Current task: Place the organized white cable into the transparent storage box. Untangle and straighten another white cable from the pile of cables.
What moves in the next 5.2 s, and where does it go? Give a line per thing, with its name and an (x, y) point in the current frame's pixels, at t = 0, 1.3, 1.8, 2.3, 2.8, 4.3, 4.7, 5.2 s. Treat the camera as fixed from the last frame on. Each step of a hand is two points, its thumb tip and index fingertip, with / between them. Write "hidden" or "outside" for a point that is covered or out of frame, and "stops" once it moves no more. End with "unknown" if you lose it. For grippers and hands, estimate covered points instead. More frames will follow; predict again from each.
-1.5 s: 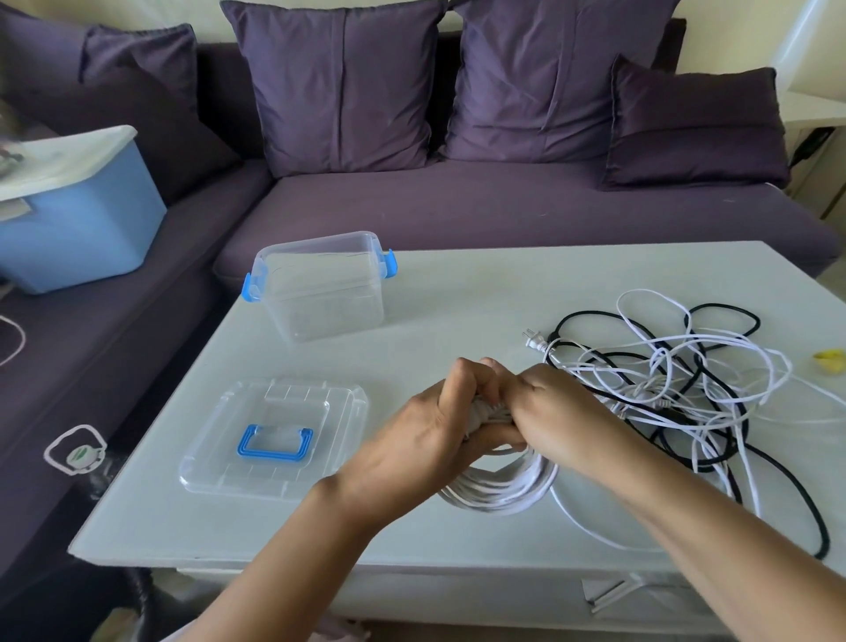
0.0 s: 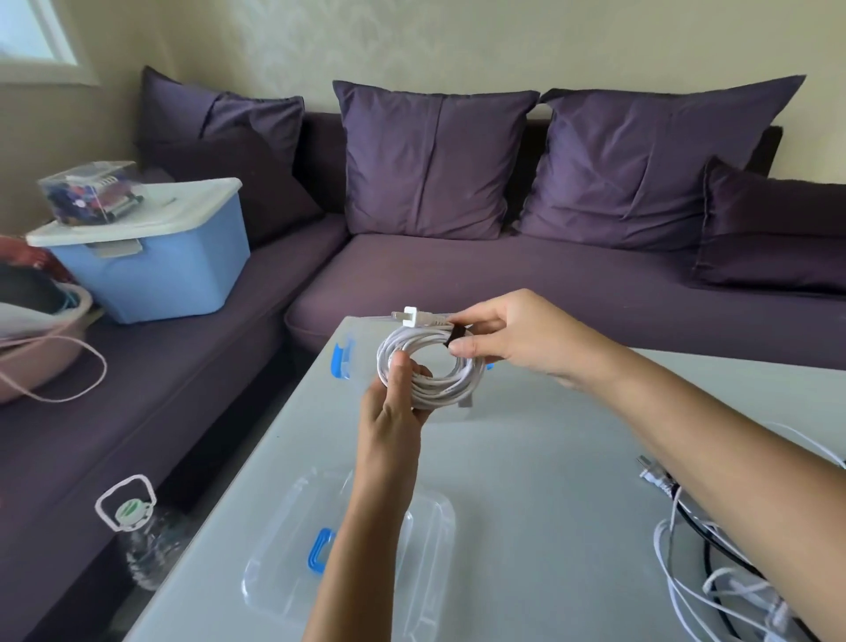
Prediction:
coiled white cable: (430, 363) (389, 386) stops
long white power cable: (707, 569) (707, 569) (707, 569) (706, 542) (724, 500) (815, 479) (729, 392) (644, 495)
tangle of black and white cables: (727, 569) (727, 569) (727, 569) outside outside outside outside outside
left hand: (402, 351)/(433, 377) (369, 415)/(372, 360) (651, 532)/(597, 566) outside (625, 564)/(671, 556) outside outside/(834, 455) (839, 488)/outside
right hand: (447, 347)/(435, 330) (411, 353)/(420, 359) (650, 403)/(673, 438) outside outside outside outside outside

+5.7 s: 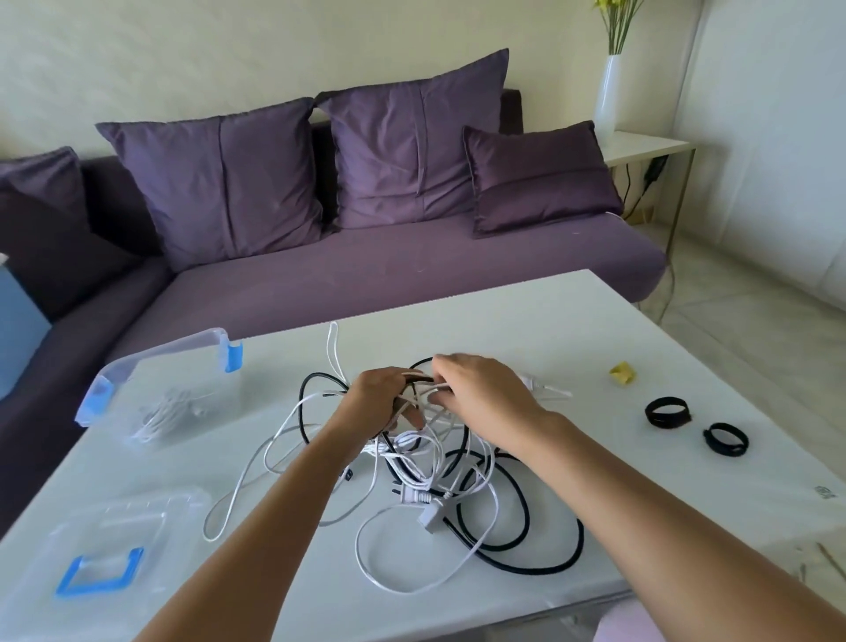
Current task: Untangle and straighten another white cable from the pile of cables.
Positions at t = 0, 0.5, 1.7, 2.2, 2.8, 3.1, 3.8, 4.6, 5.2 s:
long white power cable: (443, 404) (489, 269) (435, 560) (471, 406) (519, 446) (507, 469) (516, 471) (542, 431) (523, 474)
tangle of black and white cables: (416, 457) (338, 404) (365, 435) (384, 430) (370, 433) (368, 439) (363, 442) (372, 410) (393, 439)
left hand: (397, 382)/(425, 387) (224, 346)/(244, 342) (309, 420)/(317, 408) (331, 420)/(335, 408) (317, 388)/(312, 406) (325, 393)/(324, 402) (336, 406)/(325, 397) (247, 404)/(288, 412) (445, 400)/(441, 398)
right hand: (429, 391)/(439, 386) (629, 229)/(610, 254) (380, 449)/(402, 458) (448, 288)/(447, 320) (551, 346)/(546, 356) (457, 403)/(428, 421) (373, 430)/(383, 446) (503, 322)/(497, 341) (494, 417)/(481, 432)

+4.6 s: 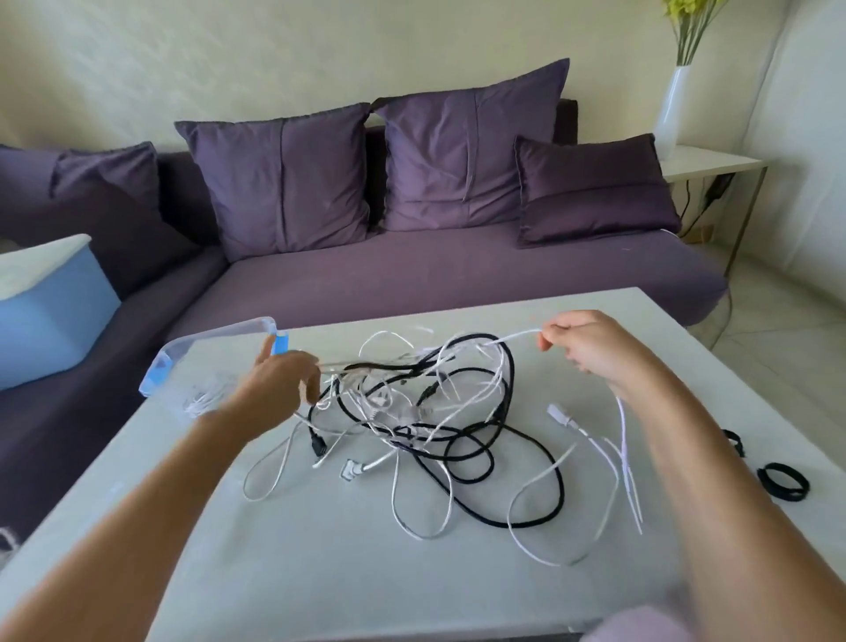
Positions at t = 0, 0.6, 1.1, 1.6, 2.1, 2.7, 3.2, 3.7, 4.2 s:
long white power cable: (582, 450) (555, 492) (552, 510) (547, 478) (601, 455) (600, 472) (574, 483) (544, 451) (551, 457)
tangle of black and white cables: (410, 410) (425, 440) (416, 442) (419, 437) (409, 414) (420, 435) (422, 441) (423, 415) (438, 424)
left hand: (291, 391)/(329, 403) (480, 408)/(476, 405) (467, 406)/(456, 422) (405, 371)/(408, 376) (337, 358)/(357, 342) (412, 388)/(409, 402) (407, 424)/(422, 419) (400, 385)/(385, 389) (401, 415)/(373, 419)
right hand: (547, 335)/(540, 353) (529, 431)/(514, 444) (492, 439)/(496, 445) (444, 367)/(441, 386) (576, 344)/(572, 367) (461, 421)/(461, 425) (452, 418)/(448, 432) (472, 351)/(468, 363) (507, 372)/(503, 386)

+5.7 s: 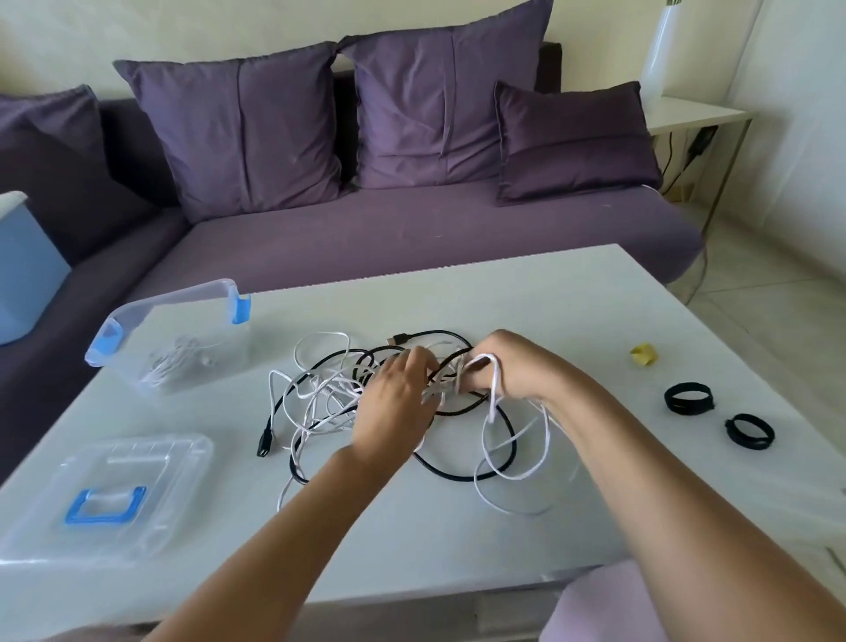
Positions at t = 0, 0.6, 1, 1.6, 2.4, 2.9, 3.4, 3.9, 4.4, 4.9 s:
long white power cable: (522, 437) (555, 408) (548, 435) (531, 439) (544, 434) (567, 425) (540, 460) (530, 455) (573, 447) (558, 433)
tangle of black and white cables: (370, 400) (359, 372) (383, 404) (364, 407) (379, 404) (368, 399) (369, 400) (365, 399) (393, 408) (376, 389)
left hand: (435, 400)/(430, 373) (251, 320)/(271, 324) (386, 363)/(417, 347) (466, 418)/(464, 398) (392, 365)/(399, 360) (262, 343)/(264, 327) (466, 408)/(469, 368) (489, 409)/(462, 339) (451, 346)/(446, 335) (354, 350)/(347, 348)
right hand: (460, 385)/(484, 389) (562, 274)/(554, 289) (555, 387)/(540, 394) (483, 405)/(496, 399) (462, 329)/(459, 335) (609, 260)/(598, 267) (542, 363)/(528, 352) (472, 371)/(470, 384) (513, 293)/(516, 298) (646, 291)/(655, 301)

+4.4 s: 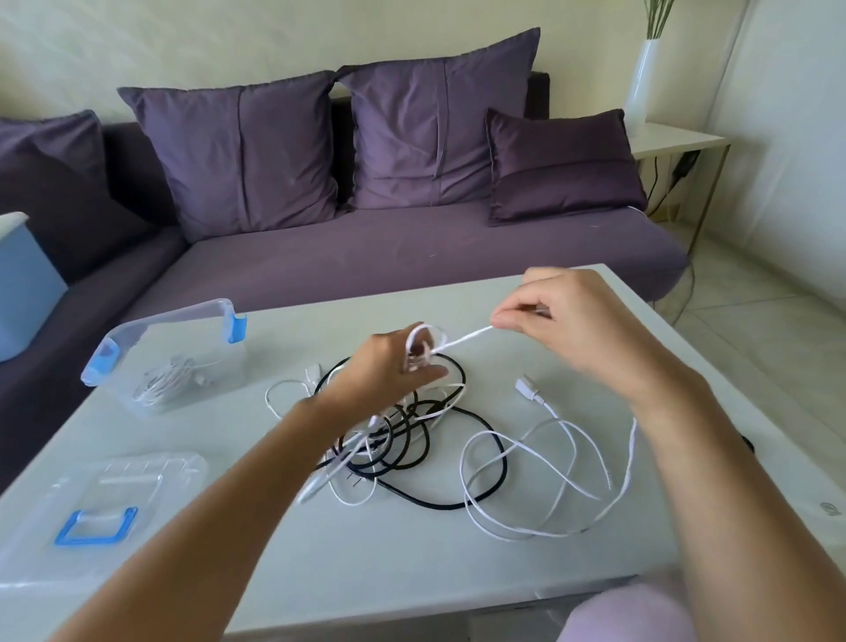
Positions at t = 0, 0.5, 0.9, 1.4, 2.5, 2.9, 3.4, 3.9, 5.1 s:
long white power cable: (555, 463) (546, 450) (536, 462) (530, 466) (540, 451) (531, 464) (521, 474) (543, 488) (556, 456)
tangle of black and white cables: (383, 426) (368, 407) (364, 425) (368, 426) (401, 389) (405, 416) (409, 425) (404, 447) (414, 398)
left hand: (440, 365)/(435, 354) (346, 369)/(340, 368) (385, 414)/(384, 429) (371, 372)/(363, 371) (264, 256)/(262, 277) (334, 385)/(357, 388) (400, 401)/(407, 372) (417, 439)/(392, 439) (375, 369)/(375, 329)
right hand: (497, 316)/(500, 320) (626, 312)/(635, 321) (489, 419)/(503, 430) (435, 369)/(436, 387) (562, 295)/(555, 313) (498, 400)/(478, 392) (451, 399)/(459, 427) (413, 454)/(410, 456) (562, 391)/(551, 409)

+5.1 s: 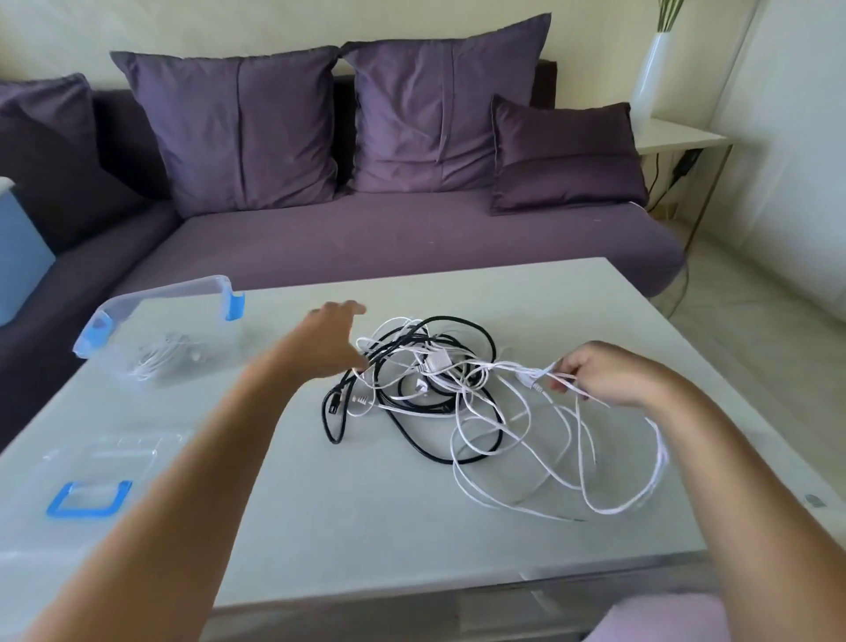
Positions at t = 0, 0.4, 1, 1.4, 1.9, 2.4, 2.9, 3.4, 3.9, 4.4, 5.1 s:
long white power cable: (555, 443) (547, 466) (561, 446) (563, 444) (553, 450) (575, 448) (561, 473) (576, 456) (555, 457) (562, 473) (583, 465)
tangle of black and white cables: (416, 381) (419, 382) (396, 334) (418, 372) (433, 387) (420, 383) (428, 404) (427, 401) (403, 387) (402, 418) (397, 442)
left hand: (378, 351)/(378, 311) (483, 386)/(476, 371) (299, 252)/(297, 247) (307, 321)/(301, 318) (486, 262)/(489, 277) (326, 317)/(344, 315) (429, 371)/(455, 381) (459, 378)/(438, 373) (324, 338)/(317, 328) (329, 405)/(342, 404) (422, 425)/(406, 417)
right hand: (563, 379)/(552, 397) (511, 412)/(502, 433) (558, 289)/(565, 317) (573, 307)/(563, 320) (511, 318)/(514, 330) (556, 329)/(553, 343) (450, 396)/(452, 411) (457, 421)/(479, 448) (502, 344)/(516, 363) (455, 417)/(472, 423) (463, 413)/(475, 434)

